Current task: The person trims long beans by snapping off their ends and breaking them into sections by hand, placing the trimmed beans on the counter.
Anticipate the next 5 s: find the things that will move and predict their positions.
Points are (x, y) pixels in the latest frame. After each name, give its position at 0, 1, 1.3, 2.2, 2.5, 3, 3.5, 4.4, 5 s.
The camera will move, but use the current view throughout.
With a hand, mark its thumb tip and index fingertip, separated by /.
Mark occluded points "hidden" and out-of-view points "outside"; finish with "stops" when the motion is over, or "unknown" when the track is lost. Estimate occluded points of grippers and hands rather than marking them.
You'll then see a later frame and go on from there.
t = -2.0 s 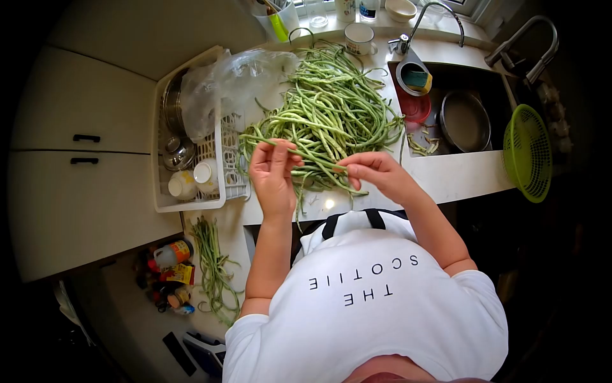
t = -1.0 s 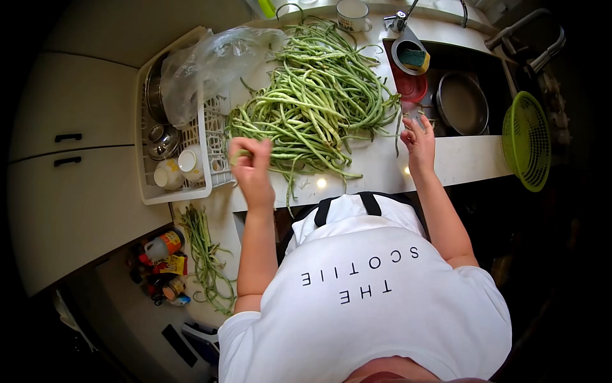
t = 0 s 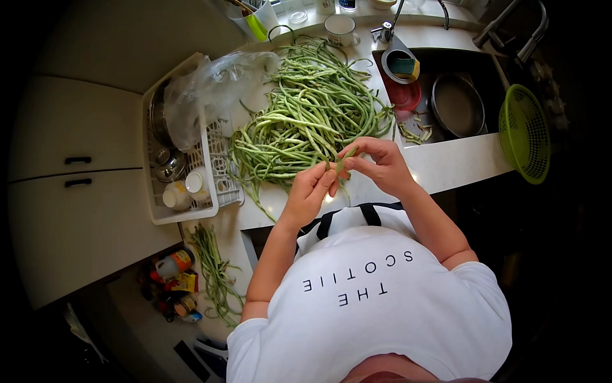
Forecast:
thin green long bean: (277, 177) hidden hidden (254, 165) (246, 166) (227, 180) (226, 184) (199, 201) (226, 206)
thick pale green long bean: (298, 170) (297, 174) (299, 172) (294, 165) (289, 155) (270, 167) (258, 165) (224, 186) (234, 206)
left hand: (336, 174)/(343, 176) (329, 175)/(320, 182) (330, 170)/(319, 178) (272, 157)/(284, 155) (226, 150)/(239, 146) (193, 174)/(205, 160) (182, 183)/(191, 167) (163, 211)/(171, 193) (204, 183)/(213, 174)
right hand: (346, 163)/(343, 159) (352, 169)/(347, 163) (346, 164)/(344, 161) (434, 121)/(439, 106) (387, 120)/(363, 124) (358, 145)/(342, 148) (352, 171)/(344, 185) (428, 116)/(433, 108) (332, 133)/(334, 126)

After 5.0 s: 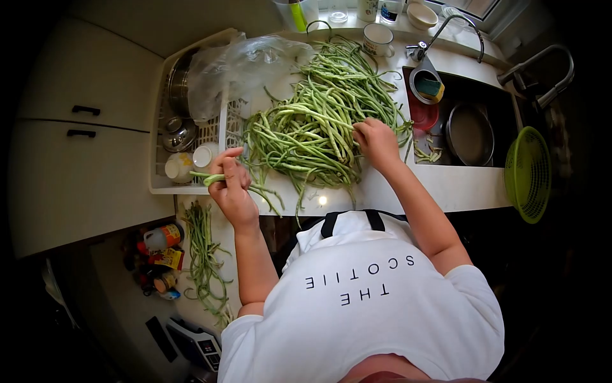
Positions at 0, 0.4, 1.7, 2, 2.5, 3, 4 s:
thin green long bean: (244, 186) (289, 165) (307, 172) (320, 168) (287, 161) (240, 158) (212, 165)
thick pale green long bean: (252, 187) (302, 164) (327, 171) (334, 167) (305, 163) (253, 154) (230, 159)
wavy pale long bean: (323, 116) (325, 121) (346, 130) (356, 133) (354, 147) (286, 138) (264, 149)
left hand: (226, 157)/(236, 150) (331, 147)/(336, 136) (360, 165)/(355, 157) (368, 159)/(364, 155) (332, 147)/(340, 144) (191, 132)/(204, 119) (166, 157)/(172, 135)
right hand: (355, 135)/(358, 130) (352, 152)/(357, 146) (365, 161)/(366, 162) (378, 149)/(383, 147) (412, 137)/(414, 124) (347, 161)/(339, 153) (334, 188)/(317, 187)

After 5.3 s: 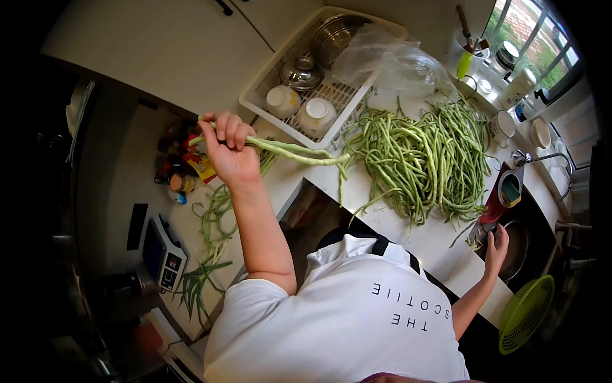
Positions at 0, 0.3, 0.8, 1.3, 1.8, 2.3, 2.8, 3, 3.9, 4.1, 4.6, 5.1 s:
thin green long bean: (260, 146) (239, 164) hidden hidden hidden hidden hidden hidden hidden hidden hidden hidden
thick pale green long bean: (282, 151) (264, 182) (224, 185) hidden hidden hidden hidden hidden hidden hidden hidden hidden
wavy pale long bean: (292, 147) (274, 171) (225, 183) hidden hidden hidden hidden hidden hidden hidden hidden hidden
slender green long bean: hidden hidden hidden hidden hidden hidden hidden hidden (468, 157) (443, 174) (440, 176) (443, 191)
left hand: (198, 122)/(206, 117) (181, 142)/(185, 145) (236, 157)/(225, 153) (270, 169)/(250, 152) (243, 144)/(246, 144) (275, 271)/(278, 264) (363, 277)/(359, 278) (382, 199)/(380, 192) (448, 169)/(451, 167) (438, 162)/(441, 159) (449, 188)/(451, 185) (450, 214)/(454, 210)
right hand: (490, 236)/(501, 226) (482, 208)/(485, 199) (460, 197)/(464, 189) (454, 201)/(457, 194) (456, 195)/(458, 189) (453, 195)/(454, 187) (463, 214)/(465, 208) (461, 225)/(462, 221) (452, 234)/(441, 220) (454, 228)/(444, 224) (482, 220)/(476, 224) (480, 219)/(470, 207)

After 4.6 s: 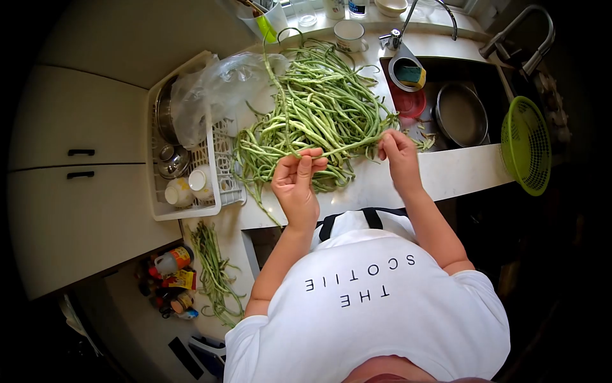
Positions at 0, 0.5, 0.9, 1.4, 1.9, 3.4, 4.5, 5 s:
slender green long bean: (295, 153) (317, 156) (305, 149) (297, 160) (305, 175) hidden (291, 164) (289, 146)
green long bean with curved tip: hidden hidden hidden hidden hidden hidden (306, 143) (288, 115)
left hand: (305, 157)/(306, 153) (343, 165)/(344, 159) (322, 157)/(333, 146) (317, 152)/(330, 157) (346, 174)/(347, 180) (337, 187)/(338, 170) (304, 150)/(310, 139) (293, 122)/(307, 121)
right hand: (382, 138)/(379, 148) (372, 143)/(356, 141) (338, 170)/(335, 174) (354, 158)/(349, 145) (349, 176)/(354, 181) (338, 189)/(335, 186) (338, 142)/(326, 127) (356, 125)/(342, 107)

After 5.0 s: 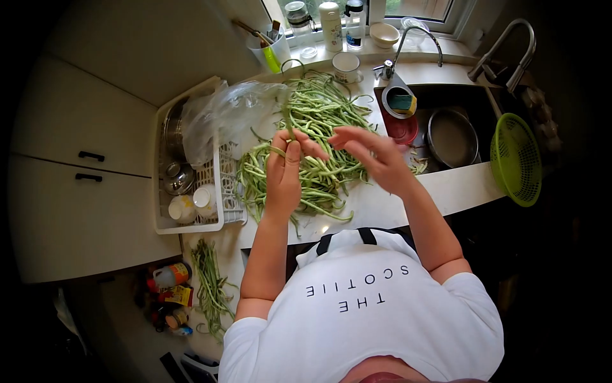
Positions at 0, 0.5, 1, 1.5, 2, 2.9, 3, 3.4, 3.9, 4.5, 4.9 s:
slender green long bean: (292, 163) (267, 161) (249, 164) (249, 168) (256, 169) (257, 169) (256, 168) (265, 167) (294, 174) (309, 193) (248, 202)
green long bean with curved tip: (292, 136) (279, 149) (277, 159) (276, 164) (256, 159) (270, 174) (269, 175) (273, 161) (307, 166) (315, 188) (252, 202)
left hand: (296, 142)/(308, 141) (250, 141)/(262, 137) (219, 156)/(222, 147) (217, 156)/(222, 148) (238, 147)/(252, 145) (221, 143)/(232, 146) (219, 143)/(229, 145) (247, 149)/(261, 151) (317, 161)/(316, 164) (331, 183)/(327, 183) (226, 191)/(237, 191)
right hand: (349, 146)/(337, 130) (333, 160)/(328, 163) (366, 155)/(355, 148) (367, 160)/(357, 157) (353, 168)/(347, 164) (336, 198)/(326, 197) (336, 196)/(330, 195) (395, 147)/(390, 150) (344, 156)/(338, 143) (371, 151)/(367, 156) (410, 152)/(412, 138)

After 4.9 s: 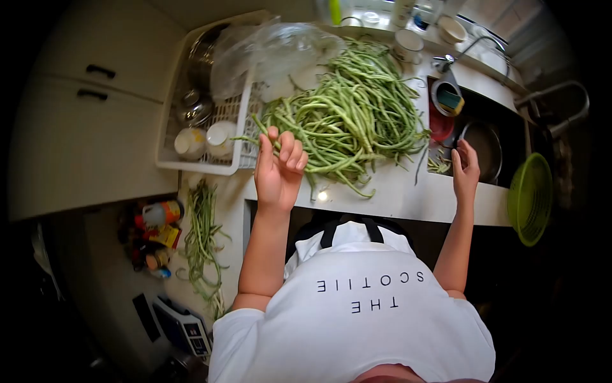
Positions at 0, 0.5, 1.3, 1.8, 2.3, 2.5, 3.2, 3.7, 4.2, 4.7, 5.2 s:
slender green long bean: (287, 153) (220, 196) (195, 224) hidden hidden hidden hidden hidden hidden hidden hidden
green long bean with curved tip: (292, 155) (238, 201) (196, 221) hidden hidden hidden hidden hidden hidden hidden hidden
yellowish long bean: hidden hidden hidden hidden (301, 160) (333, 133) (406, 141) (399, 147) (368, 156) (315, 154) (293, 168)
left hand: (262, 134)/(276, 138) (195, 178)/(205, 177) (204, 204)/(188, 200) (208, 193)/(205, 187) (284, 159)/(282, 155) (309, 126)/(310, 123) (394, 140)/(398, 136) (407, 151)/(409, 146) (346, 120)/(355, 116) (245, 117)/(251, 110) (235, 132)/(242, 124)
right hand: (452, 152)/(458, 141) (286, 207)/(281, 202) (302, 199)/(299, 196) (310, 201)/(307, 198) (356, 201)/(353, 197) (378, 180)/(372, 174) (421, 150)/(424, 142) (423, 147)/(421, 144) (437, 155)/(441, 136) (387, 190)/(375, 174) (370, 196)/(368, 193)

